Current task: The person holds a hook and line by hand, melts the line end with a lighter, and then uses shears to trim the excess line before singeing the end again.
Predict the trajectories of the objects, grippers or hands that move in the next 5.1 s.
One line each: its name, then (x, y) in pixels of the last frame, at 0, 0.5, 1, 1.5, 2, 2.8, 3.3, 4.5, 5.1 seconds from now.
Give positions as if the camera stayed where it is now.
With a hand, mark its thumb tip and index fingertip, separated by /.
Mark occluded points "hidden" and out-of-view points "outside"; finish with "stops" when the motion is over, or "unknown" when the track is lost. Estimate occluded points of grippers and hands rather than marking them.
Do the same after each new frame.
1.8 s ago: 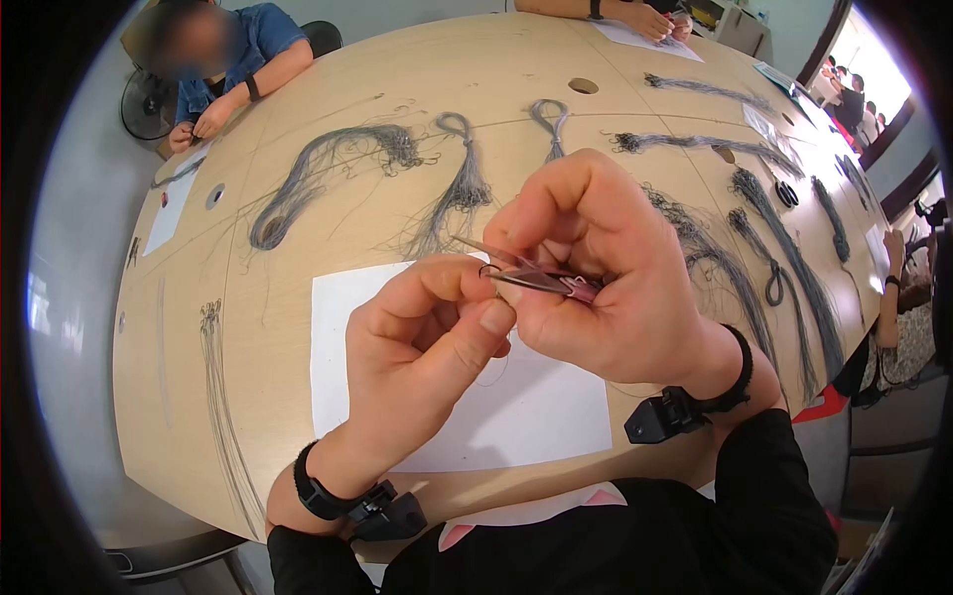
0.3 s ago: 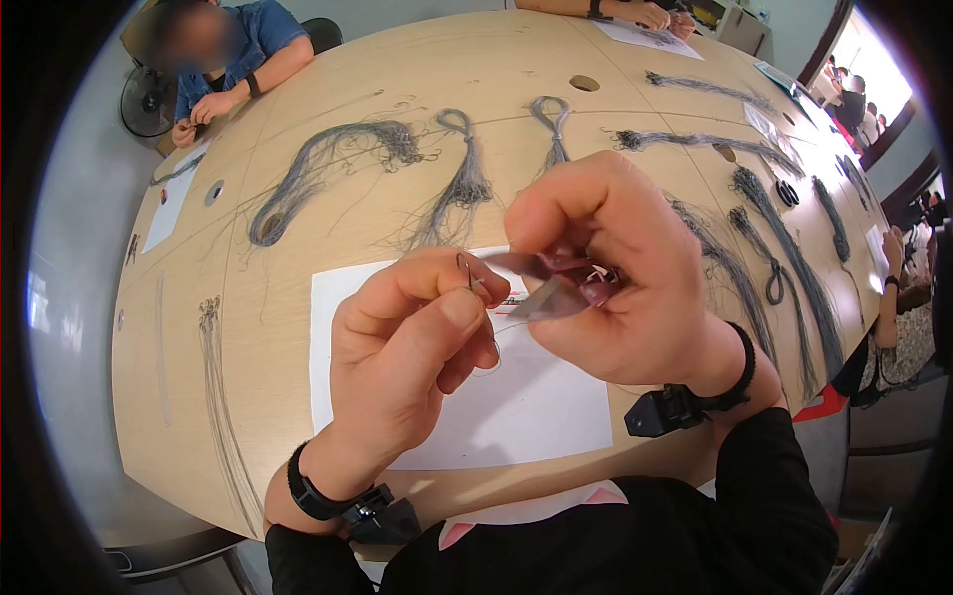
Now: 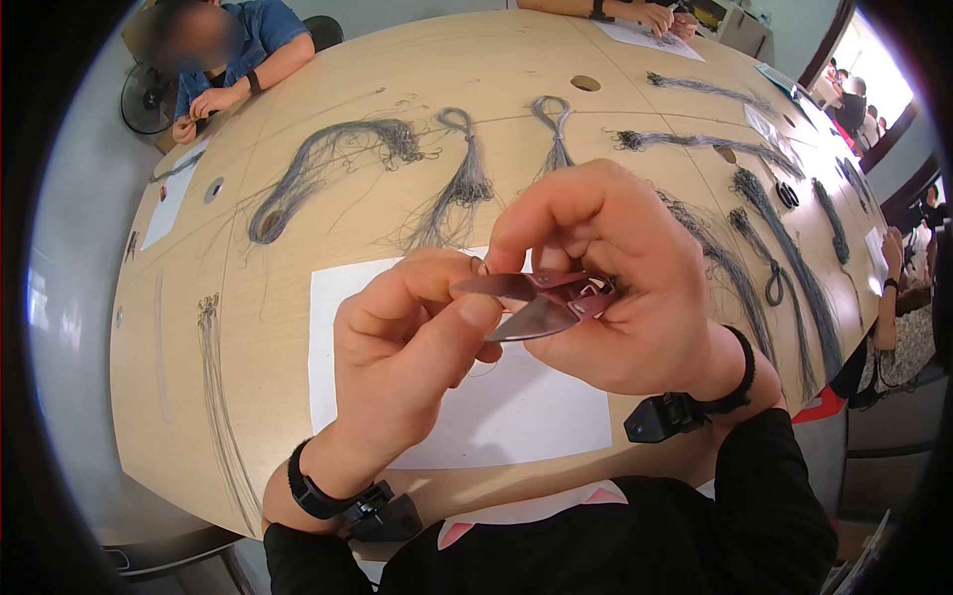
pink-handled thread shears: (551, 300) (524, 262) (508, 270) (502, 278) (496, 278) (499, 279) (503, 275) (504, 282) (543, 265)
fishing hook with line: (479, 271) (449, 268) (452, 270) (459, 273) (459, 276) (459, 276) (458, 270) (451, 257) (479, 279)
left hand: (477, 301)/(483, 282) (424, 281)/(451, 260) (425, 289)/(444, 276) (442, 301)/(457, 274) (427, 300)/(440, 285) (432, 293)/(449, 281) (427, 285)/(450, 282) (441, 287)/(460, 270) (478, 311)/(467, 291)
right hand: (537, 306)/(523, 237) (486, 339)/(500, 229) (487, 320)/(491, 227) (485, 344)/(483, 221) (482, 340)/(484, 236) (487, 330)/(489, 241) (483, 329)/(492, 225) (489, 334)/(498, 254) (522, 307)/(508, 223)

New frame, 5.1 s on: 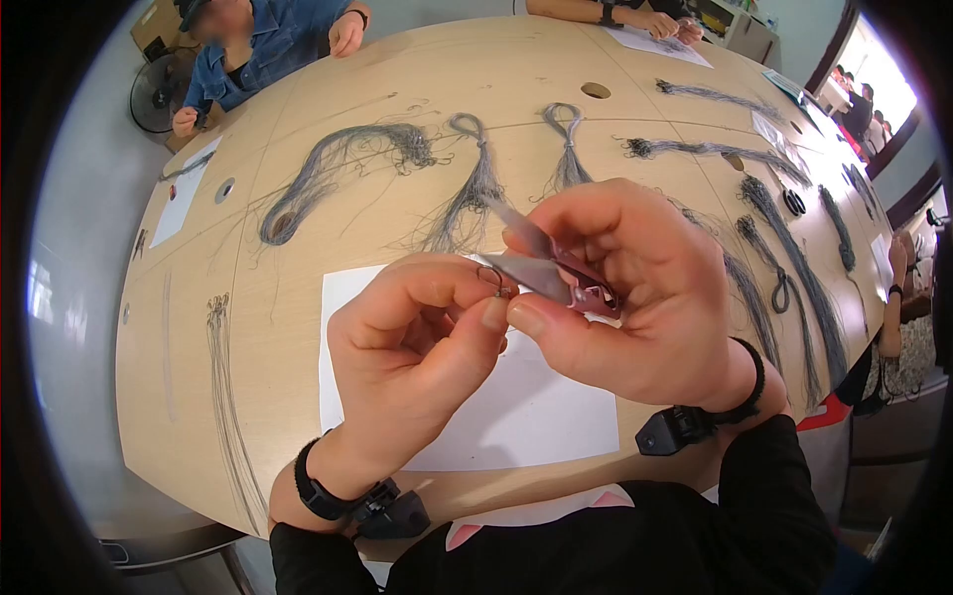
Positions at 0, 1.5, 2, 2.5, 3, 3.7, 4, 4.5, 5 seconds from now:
pink-handled thread shears: (560, 272) (541, 257) (510, 274) (511, 277) (508, 280) (563, 239) (574, 299) (601, 267) (524, 292)
fishing hook with line: (497, 284) (466, 268) (456, 263) (460, 265) (458, 268) (490, 286) (511, 296) (488, 284) (465, 283)
left hand: (495, 315)/(485, 296) (456, 295)/(462, 273) (443, 288)/(460, 253) (444, 290)/(457, 257) (443, 288)/(454, 263) (482, 315)/(486, 301) (504, 326)/(501, 310) (478, 309)/(490, 297) (443, 299)/(454, 286)
right hand: (539, 312)/(527, 231) (515, 318)/(519, 228) (491, 338)/(500, 251) (499, 336)/(507, 248) (498, 330)/(506, 253) (541, 298)/(535, 215) (538, 315)/(544, 264) (552, 290)/(549, 244) (509, 368)/(496, 236)

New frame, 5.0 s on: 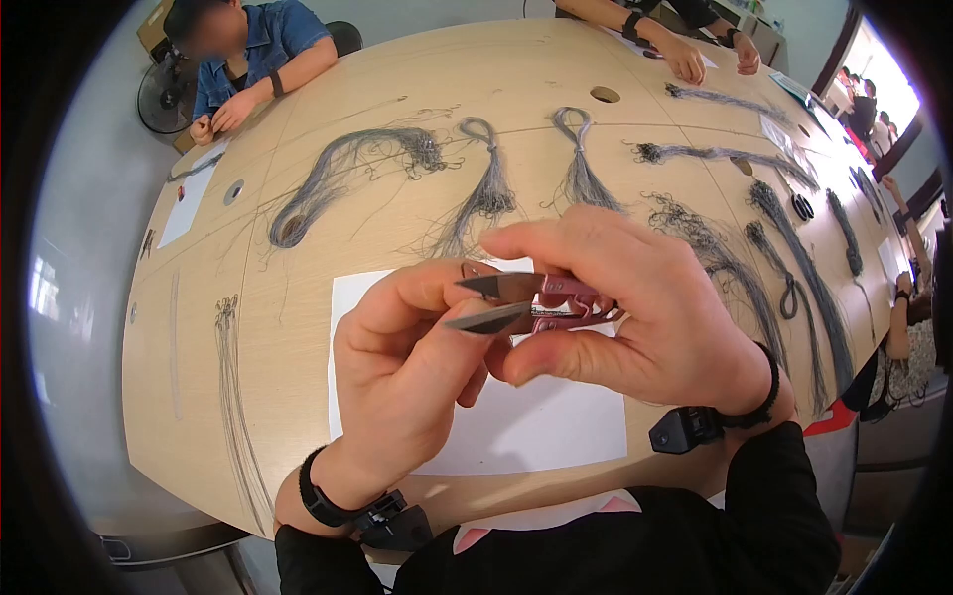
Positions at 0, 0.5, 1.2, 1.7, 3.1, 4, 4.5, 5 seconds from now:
pink-handled thread shears: (538, 302) (541, 299) (534, 301) (536, 301) (586, 320) (627, 271) (607, 271) (583, 266)
fishing hook with line: (478, 292) (489, 290) (491, 293) (489, 292) (519, 306) (500, 298) (526, 303) (519, 300)
left hand: (456, 308)/(468, 295) (476, 316)/(484, 287) (476, 317)/(485, 289) (479, 311)/(486, 290) (512, 331)/(500, 319) (492, 325)/(495, 318) (521, 336)/(519, 321) (523, 328)/(520, 313)
right hand: (522, 378)/(510, 245) (519, 373)/(502, 245) (520, 357)/(506, 256) (527, 347)/(514, 259) (550, 329)/(564, 270) (574, 298)/(565, 254) (566, 299)/(552, 259) (545, 297)/(547, 248)

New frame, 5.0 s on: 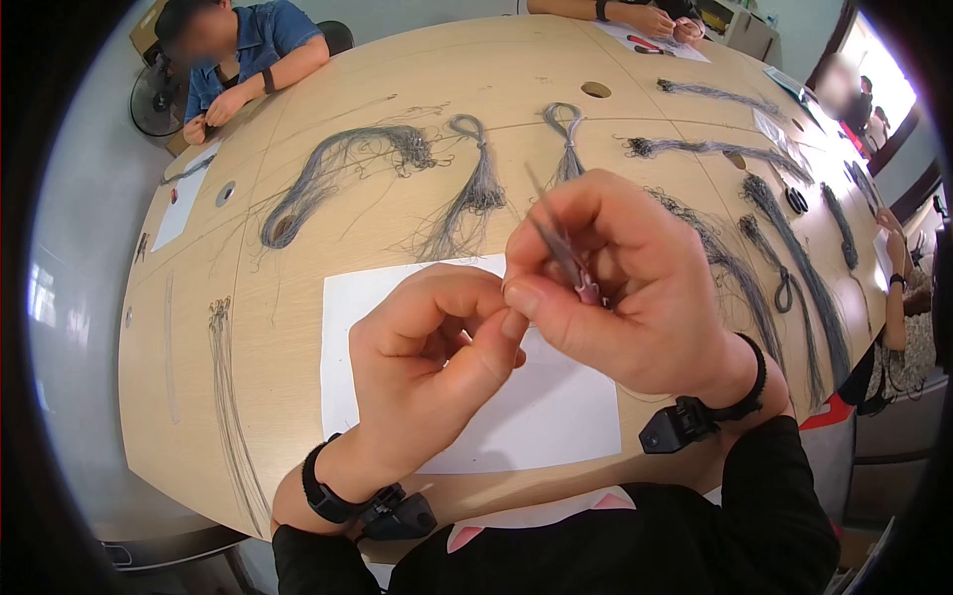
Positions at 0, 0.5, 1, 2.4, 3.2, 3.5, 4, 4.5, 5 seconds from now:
pink-handled thread shears: (569, 262) (572, 261) (568, 300) (525, 292) (528, 301) (530, 301) (598, 243) (579, 300) (523, 301)
fishing hook with line: (505, 297) (500, 287) (510, 294) (475, 281) (484, 293) (484, 295) (473, 288) (496, 309) (466, 295)
left hand: (510, 325)/(507, 311) (502, 320)/(506, 308) (490, 319)/(498, 304) (442, 303)/(467, 292) (461, 315)/(480, 284) (464, 314)/(483, 283) (468, 316)/(474, 305) (497, 342)/(493, 325) (463, 329)/(460, 302)
right hand: (531, 294)/(532, 245) (537, 294)/(533, 247) (532, 326)/(544, 247) (494, 347)/(490, 238) (512, 347)/(504, 259) (516, 345)/(509, 270) (559, 282)/(538, 230) (545, 315)/(521, 263) (502, 383)/(491, 258)

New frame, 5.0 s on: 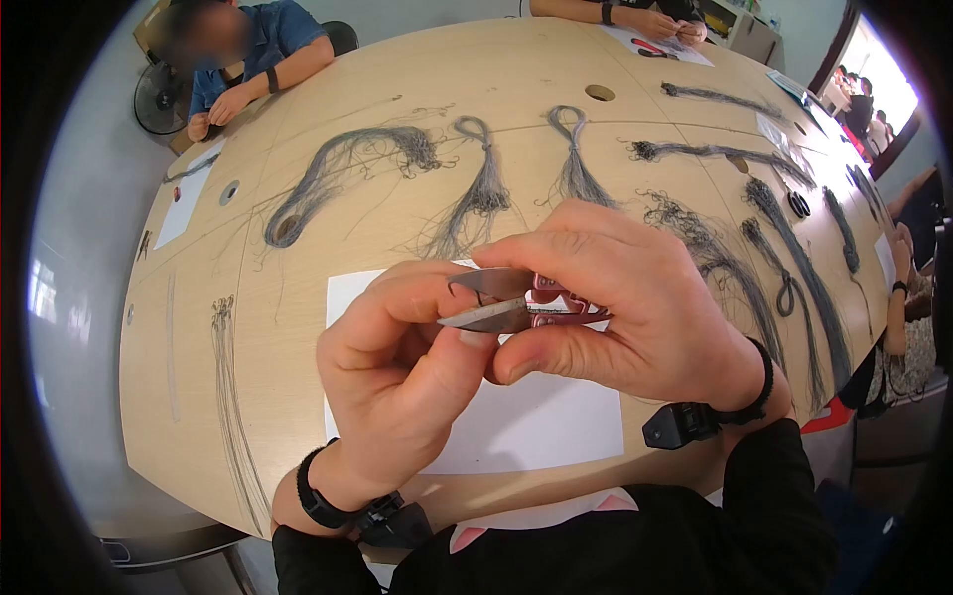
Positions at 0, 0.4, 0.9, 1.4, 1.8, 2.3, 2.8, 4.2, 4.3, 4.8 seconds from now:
pink-handled thread shears: (530, 300) (531, 296) (525, 299) (527, 297) (550, 257) (580, 287) (578, 308) (547, 298) (563, 263) (521, 305)
fishing hook with line: (474, 295) (480, 289) (480, 293) (479, 293) (471, 291) (512, 307) (510, 304) (468, 306) (470, 294) (475, 292)
left hand: (470, 328)/(468, 301) (463, 314)/(469, 293) (460, 315)/(464, 300) (471, 313)/(470, 299) (476, 323)/(473, 305) (508, 334)/(497, 320) (501, 329)/(493, 314) (466, 328)/(458, 301) (468, 321)/(476, 295) (468, 327)/(493, 298)
right hand: (509, 383)/(499, 258) (507, 380)/(498, 259) (510, 373)/(505, 265) (514, 357)/(515, 269) (530, 325)/(532, 244) (546, 313)/(532, 246) (551, 316)/(544, 256) (549, 378)/(524, 290) (565, 335)/(533, 247) (523, 356)/(499, 252)

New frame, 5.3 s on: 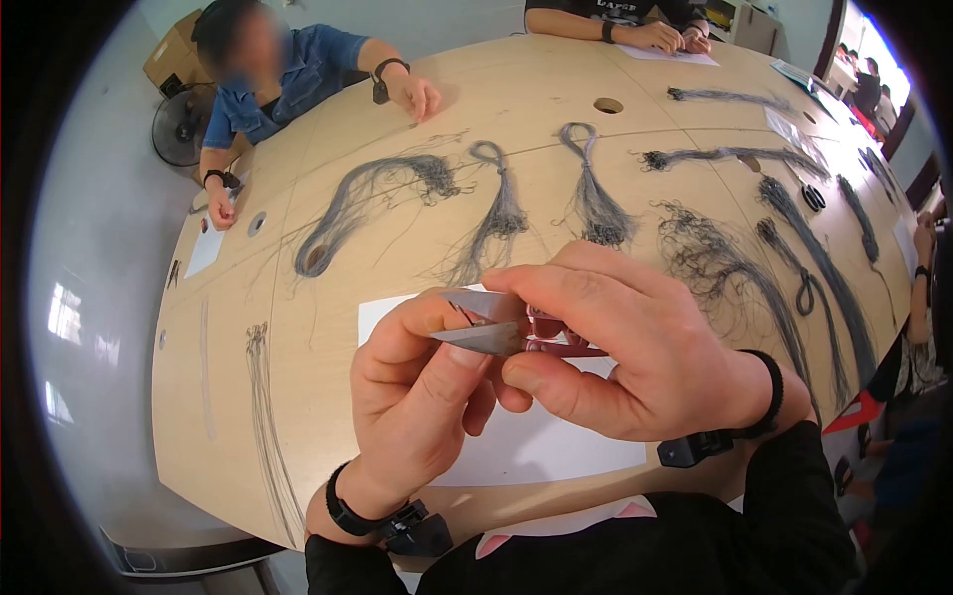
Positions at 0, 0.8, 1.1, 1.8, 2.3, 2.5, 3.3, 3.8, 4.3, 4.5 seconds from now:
pink-handled thread shears: (526, 329) (517, 337) (515, 340) (541, 288) (572, 311) (584, 335) (528, 334) (528, 338) stops
fishing hook with line: (469, 317) (481, 328) (479, 333) (468, 321) (520, 337) (521, 338) (482, 330) (484, 334) stops
left hand: (453, 346)/(468, 319) (469, 340)/(485, 327) (467, 342)/(489, 319) (457, 339)/(469, 320) (519, 359)/(507, 347) (519, 359)/(507, 348) (468, 344)/(471, 336) (484, 357)/(480, 341) (475, 351)/(468, 345) (479, 353)/(471, 347)
right hand: (528, 364)/(507, 282) (530, 362)/(509, 291) (527, 367)/(510, 293) (547, 349)/(532, 265) (547, 354)/(536, 278) (552, 362)/(541, 300) (529, 371)/(514, 293) (531, 370)/(519, 298) stops

